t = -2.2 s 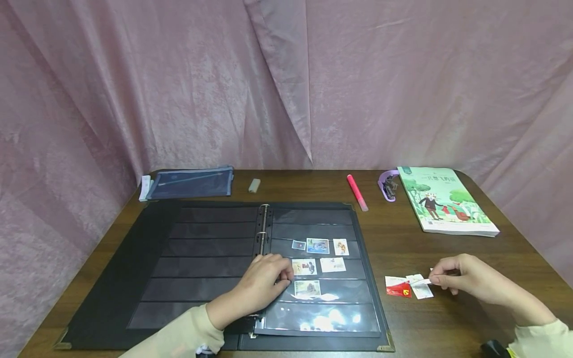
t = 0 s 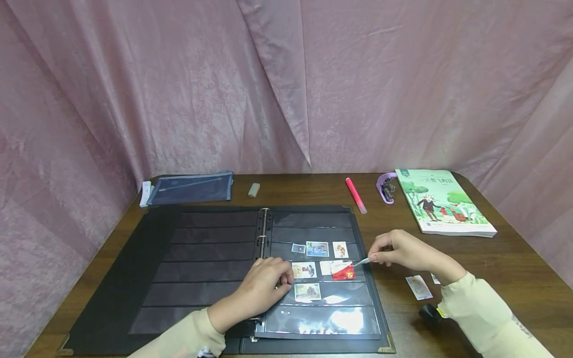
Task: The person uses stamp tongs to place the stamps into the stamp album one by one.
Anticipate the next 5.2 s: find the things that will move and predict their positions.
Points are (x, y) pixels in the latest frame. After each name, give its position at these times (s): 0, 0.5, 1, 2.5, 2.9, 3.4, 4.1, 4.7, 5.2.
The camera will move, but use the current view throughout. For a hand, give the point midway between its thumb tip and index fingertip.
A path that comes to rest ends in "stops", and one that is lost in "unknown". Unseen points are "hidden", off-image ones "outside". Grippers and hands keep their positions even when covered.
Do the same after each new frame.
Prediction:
metal stamp tongs: (371, 259) (369, 262) (366, 262) (374, 269) (372, 273) (376, 270) (410, 272) (444, 278) (454, 281)
red and white stamp: (342, 271) (340, 277) (340, 278) (342, 289) stops
right hand: (367, 259) (363, 262) (361, 262) (369, 270) (368, 273) (372, 271) (409, 272) (439, 279) (450, 281)

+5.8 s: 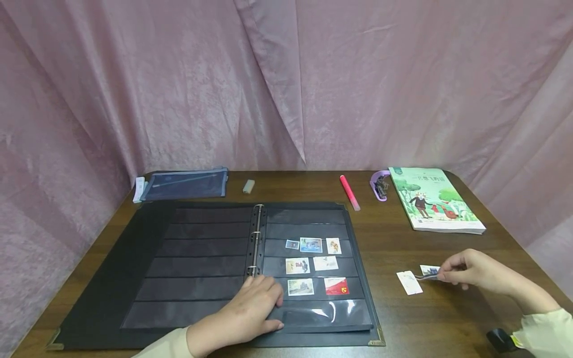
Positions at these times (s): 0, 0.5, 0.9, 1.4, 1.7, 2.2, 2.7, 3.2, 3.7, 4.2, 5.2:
metal stamp tongs: (441, 275) (438, 274) (434, 271) (418, 262) (405, 257) (389, 258) (363, 267) (342, 273) (333, 281) (332, 288) (337, 298)
pale white stamp with faint drawing: (409, 282) (409, 282) (404, 277) (387, 270) (374, 266) (358, 269) (333, 279) (310, 283) (302, 287) (300, 295) (306, 306)
left hand: (278, 315) (279, 313) (279, 310) (277, 305) stops
right hand: (438, 277) (435, 276) (433, 271) (415, 262) (402, 259) (385, 260) (360, 267) (336, 275) (327, 284) (325, 290) (333, 299)

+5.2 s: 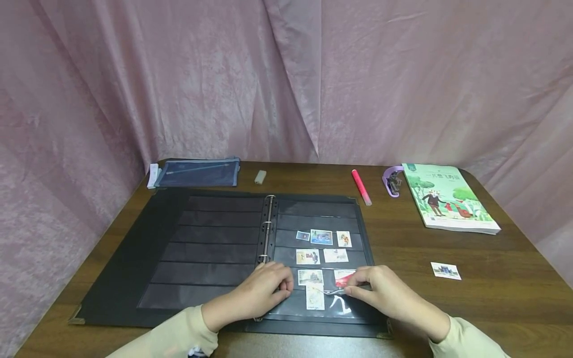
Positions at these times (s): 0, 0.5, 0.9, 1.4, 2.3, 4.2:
metal stamp tongs: (346, 290) (345, 282) (347, 286) (358, 277) (425, 274) (486, 277)
right hand: (342, 292) (341, 285) (340, 287) (352, 282) (424, 272) (482, 277)

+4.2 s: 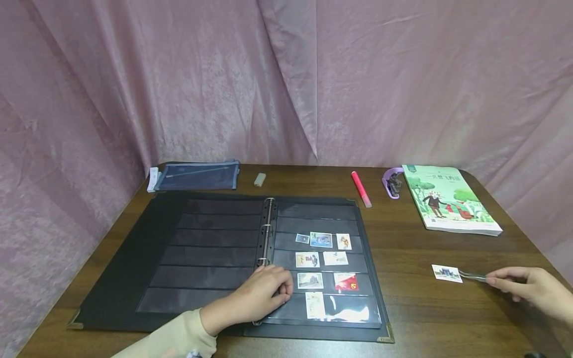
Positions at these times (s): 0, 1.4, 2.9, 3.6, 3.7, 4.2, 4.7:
metal stamp tongs: (488, 279) (487, 274) (420, 265) (393, 271) (389, 273) (385, 276) (382, 274)
white stamp with dark building picture: (447, 273) (444, 271) (380, 273) (356, 284) (354, 287) (351, 290) (349, 289)
right hand: (484, 280) (484, 275) (415, 266) (388, 271) (385, 273) (381, 276) (377, 275)

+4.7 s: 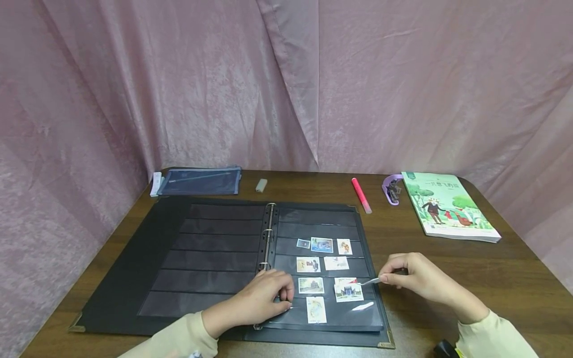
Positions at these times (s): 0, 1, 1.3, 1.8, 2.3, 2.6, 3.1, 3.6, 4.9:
metal stamp tongs: (382, 278) (383, 292) (384, 293) (385, 285) (391, 263) (403, 261) (422, 252) (430, 258) (432, 258)
white stamp with dark building picture: (349, 292) (352, 309) stops
right hand: (378, 279) (379, 292) (380, 293) (383, 284) (388, 263) (396, 255) (415, 247) (422, 251) (425, 253)

